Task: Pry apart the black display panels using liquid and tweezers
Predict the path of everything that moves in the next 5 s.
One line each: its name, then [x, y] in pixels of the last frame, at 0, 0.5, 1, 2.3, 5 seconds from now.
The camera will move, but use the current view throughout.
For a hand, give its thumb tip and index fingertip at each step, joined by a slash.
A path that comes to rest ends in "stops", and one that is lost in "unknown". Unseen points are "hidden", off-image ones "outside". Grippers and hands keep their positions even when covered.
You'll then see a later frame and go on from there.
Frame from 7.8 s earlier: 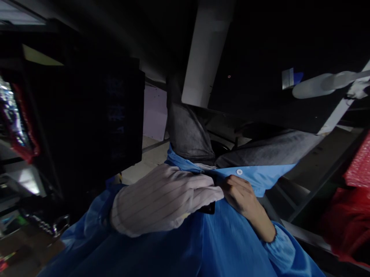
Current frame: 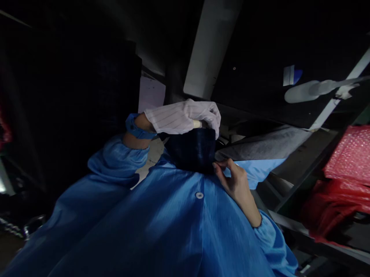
black display panel with frame: [193, 150] [192, 150] [191, 148] [184, 146] [171, 137]
translucent squeeze bottle: [305, 92] [305, 92] [305, 92] [305, 92] [227, 179]
thin clear plastic pry sheet: [219, 162] [218, 165] [217, 170] hidden hidden
right hand: [214, 165]/[215, 169] [213, 168]/[214, 172] [213, 172]/[214, 177] [211, 176]/[209, 176] [219, 174]/[223, 173]

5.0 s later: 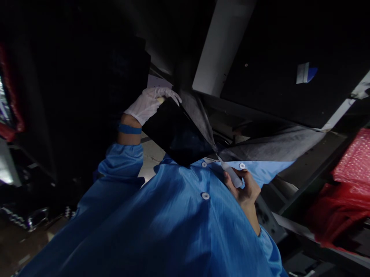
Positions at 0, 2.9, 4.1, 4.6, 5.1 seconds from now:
black display panel with frame: [177, 133] [190, 141] [191, 142] [190, 141] [187, 142]
translucent squeeze bottle: [234, 177] [322, 84] stops
thin clear plastic pry sheet: hidden [225, 167] [222, 170] [224, 175] [254, 118]
left hand: [172, 96]/[175, 104] [199, 113]/[198, 123] [198, 111]/[201, 124] [200, 111]/[199, 124] [188, 108]/[195, 120]
right hand: [225, 172]/[228, 172] [224, 170]/[222, 173] [221, 174]/[218, 177] [223, 180]/[222, 184] [258, 107]/[268, 112]

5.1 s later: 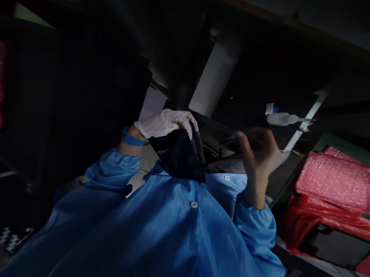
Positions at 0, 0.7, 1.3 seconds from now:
thin clear plastic pry sheet: [236, 138] [232, 121] [232, 121]
left hand: [183, 125]/[189, 135] [167, 131]/[181, 138] [175, 124]/[175, 126]
right hand: [238, 131]/[246, 134] [203, 163]/[200, 172] [194, 165]/[194, 175]

